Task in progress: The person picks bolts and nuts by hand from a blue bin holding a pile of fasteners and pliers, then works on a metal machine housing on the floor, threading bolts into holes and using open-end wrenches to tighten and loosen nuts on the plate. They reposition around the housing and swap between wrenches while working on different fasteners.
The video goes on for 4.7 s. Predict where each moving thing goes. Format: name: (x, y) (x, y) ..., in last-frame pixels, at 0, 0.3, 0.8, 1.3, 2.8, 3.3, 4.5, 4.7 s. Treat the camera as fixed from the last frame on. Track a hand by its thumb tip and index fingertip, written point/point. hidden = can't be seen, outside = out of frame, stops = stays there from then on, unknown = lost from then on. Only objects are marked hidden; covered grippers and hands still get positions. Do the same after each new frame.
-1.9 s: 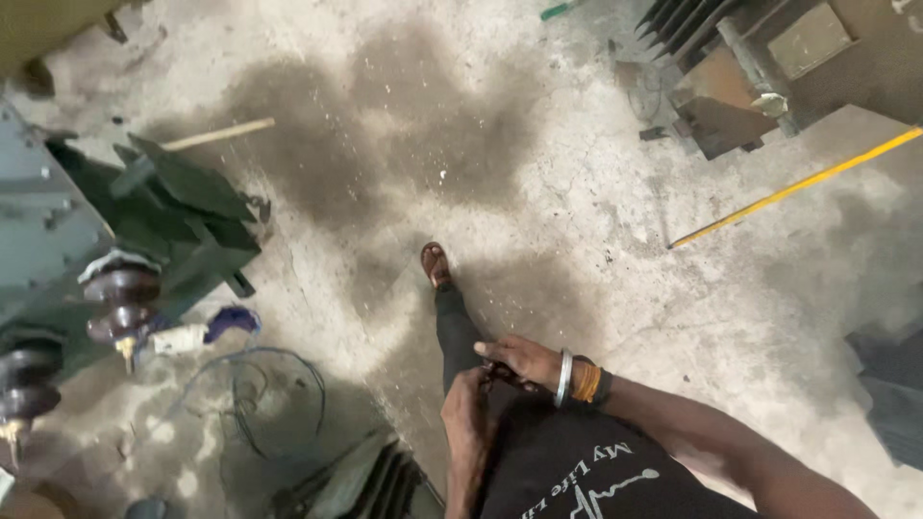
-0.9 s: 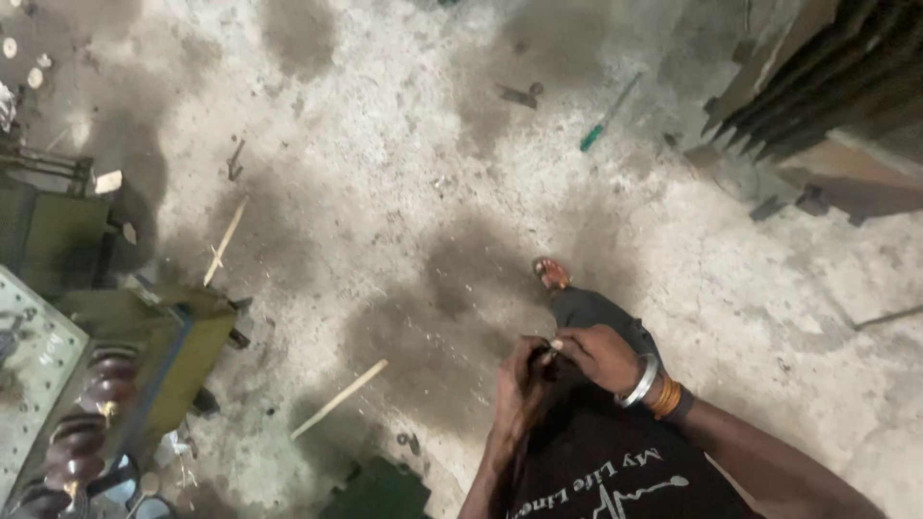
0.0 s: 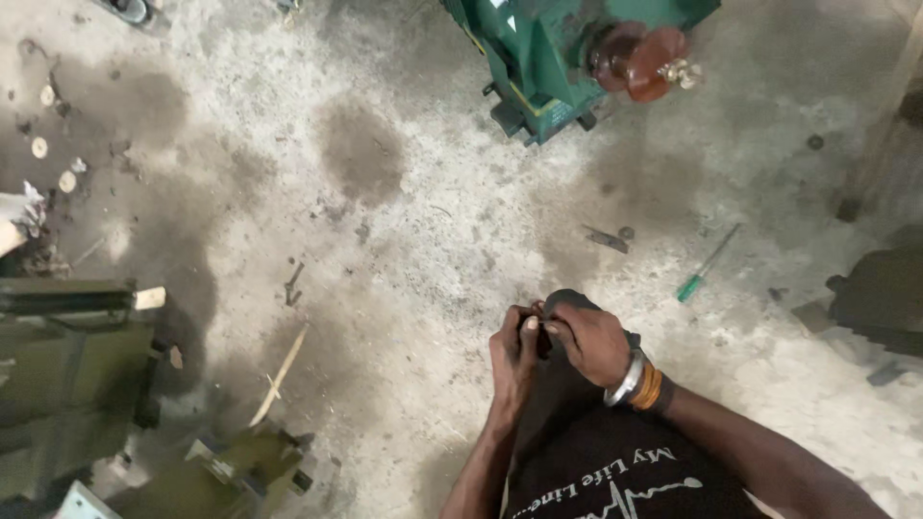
small metal nuts and fasteners: (539, 319) (527, 287) (507, 237) (488, 189) outside outside hidden hidden
left hand: (530, 317)/(536, 327) (470, 220)/(479, 245) (368, 95)/(373, 99) (488, 192)/(481, 202) outside outside outside outside
right hand: (551, 327)/(551, 312) (478, 234)/(481, 219) (361, 74)/(351, 48) (485, 192)/(496, 185) outside outside outside outside

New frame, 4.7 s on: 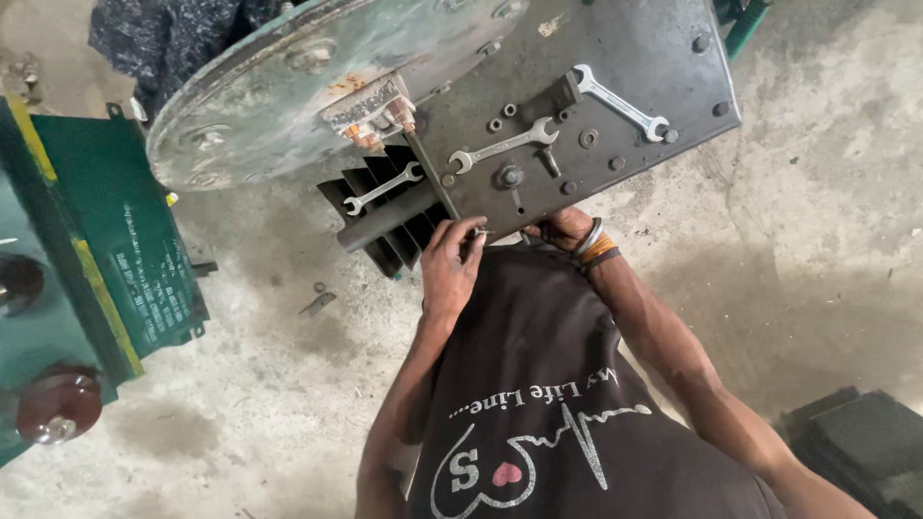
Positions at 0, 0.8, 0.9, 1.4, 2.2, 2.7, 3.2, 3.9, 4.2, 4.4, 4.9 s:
left hand: (482, 237)/(479, 221) (513, 224)/(511, 216) (511, 225)/(511, 217) (510, 234)/(508, 209) (503, 223)/(502, 210) (508, 223)/(501, 216) (501, 228)/(494, 224) (494, 232)/(489, 222) (499, 237)/(492, 228) (493, 235)/(486, 230) (489, 242)/(439, 215)
right hand: (519, 199)/(514, 198) (520, 198)/(505, 198) (517, 199)/(505, 197) (515, 201)/(499, 195) (517, 206)/(513, 201) (514, 208)/(505, 210) (510, 207)/(503, 207) (501, 222)/(493, 220) (500, 220)/(499, 224) (504, 222)/(501, 223) (497, 229)/(491, 236)

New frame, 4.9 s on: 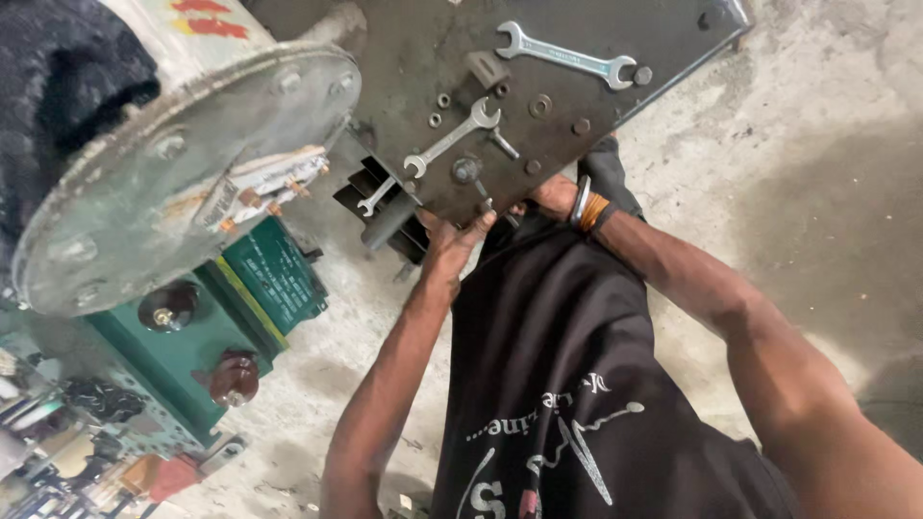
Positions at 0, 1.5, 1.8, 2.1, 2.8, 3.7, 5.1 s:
left hand: (487, 211)/(445, 186) (461, 222)/(414, 211) (471, 235)/(418, 217) (440, 239)/(429, 227) (439, 234)/(458, 234) (439, 220)/(452, 221) (443, 215)/(454, 216)
right hand: (505, 189)/(502, 197) (506, 206)/(497, 167) (503, 199)/(495, 168) (509, 201)/(513, 161) (510, 192)/(513, 167) (502, 181)/(494, 171) (496, 176)/(492, 151)

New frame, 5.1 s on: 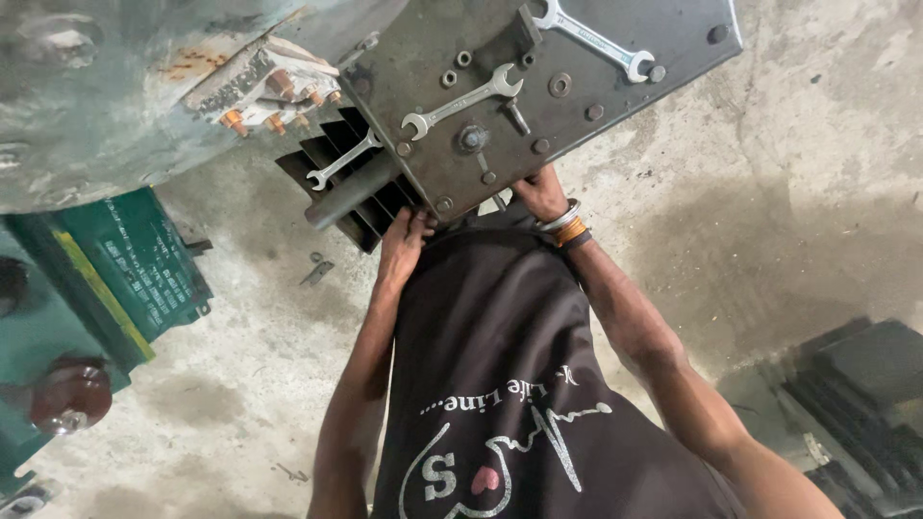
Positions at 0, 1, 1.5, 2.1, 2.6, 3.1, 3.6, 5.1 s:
left hand: (428, 197)/(435, 201) (436, 231)/(432, 221) (425, 186)/(421, 180) (428, 170)/(419, 166) (437, 144)/(419, 144) (436, 147)/(422, 146) (433, 145)/(420, 140) (494, 124)/(409, 94)
right hand: (495, 163)/(493, 138) (499, 173)/(487, 165) (496, 165)/(487, 145) (494, 157)/(485, 138) (501, 159)/(488, 142) (497, 152)/(480, 139) (487, 146)/(469, 128) (477, 125)/(475, 124)

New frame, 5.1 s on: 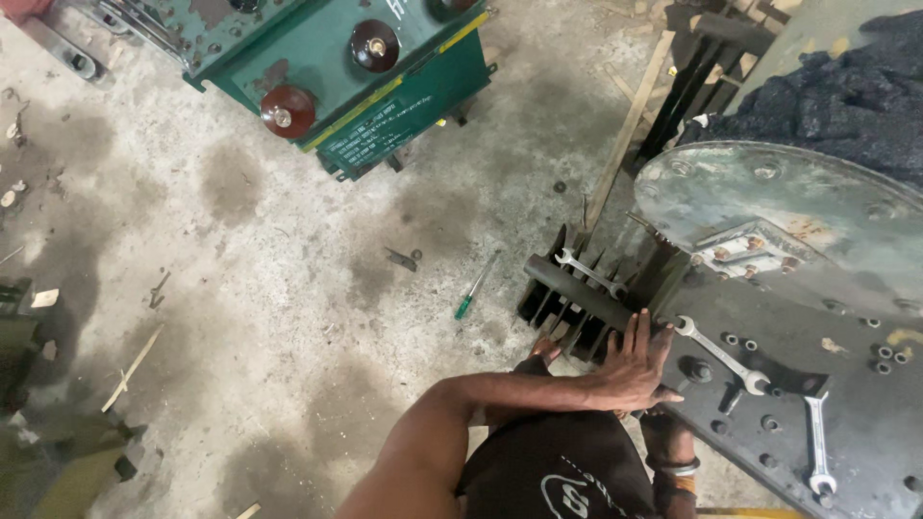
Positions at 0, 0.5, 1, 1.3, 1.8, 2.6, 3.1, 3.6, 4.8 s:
dull steel open-end wrench: (721, 355) (721, 355) (721, 355) (721, 355) (721, 355) (721, 355) (721, 355) (721, 355) (611, 443)
large shiny open-end wrench: (818, 443) (818, 443) (818, 443) (818, 443) (818, 443) (818, 443) (818, 443) (818, 443) (847, 442)
left hand: (679, 402)/(669, 327) (672, 401)/(663, 329) (672, 402)/(670, 328) (673, 402)/(676, 327) (682, 391)/(676, 321) (685, 391)/(677, 319) (678, 399)/(676, 327) (677, 375)/(681, 323) (615, 401)/(613, 417)
right hand: (666, 387)/(664, 384) (670, 398)/(645, 394) (666, 398)/(658, 394) (665, 391)/(656, 387) (666, 358)/(650, 362) (674, 366)/(660, 359) (660, 392)/(653, 392) (646, 393)/(652, 388) (839, 467)/(845, 475)

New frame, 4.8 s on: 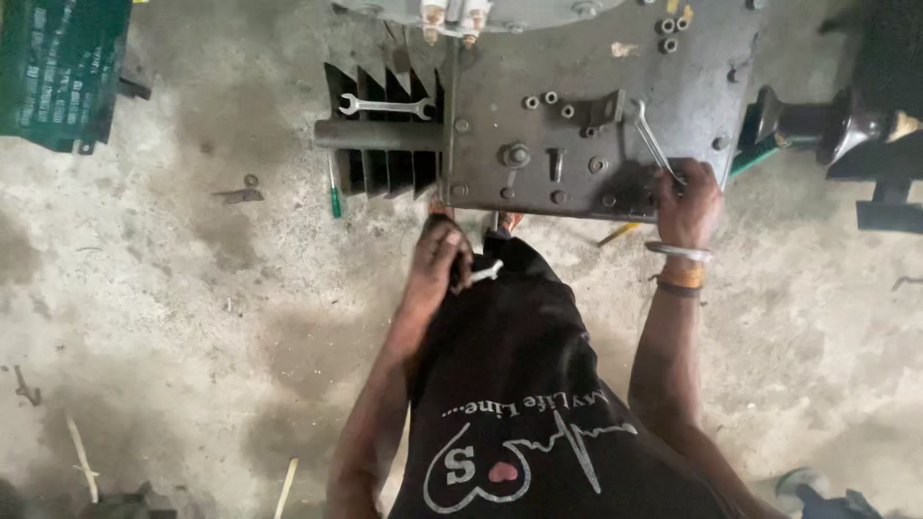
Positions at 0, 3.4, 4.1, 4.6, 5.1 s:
dull steel open-end wrench: (473, 277) (505, 296) (566, 309) (529, 245) (537, 243)
large shiny open-end wrench: (655, 146) hidden (747, 216) (598, 250) (572, 201)
left hand: (460, 235)/(467, 250) (496, 289)/(494, 276) (559, 279)/(547, 257) (524, 224)/(515, 195) (533, 223)/(524, 197)
right hand: (659, 169)/(665, 172) (688, 90)/(698, 75) (758, 202)/(747, 202) (609, 255)/(597, 264) (584, 195)/(586, 216)

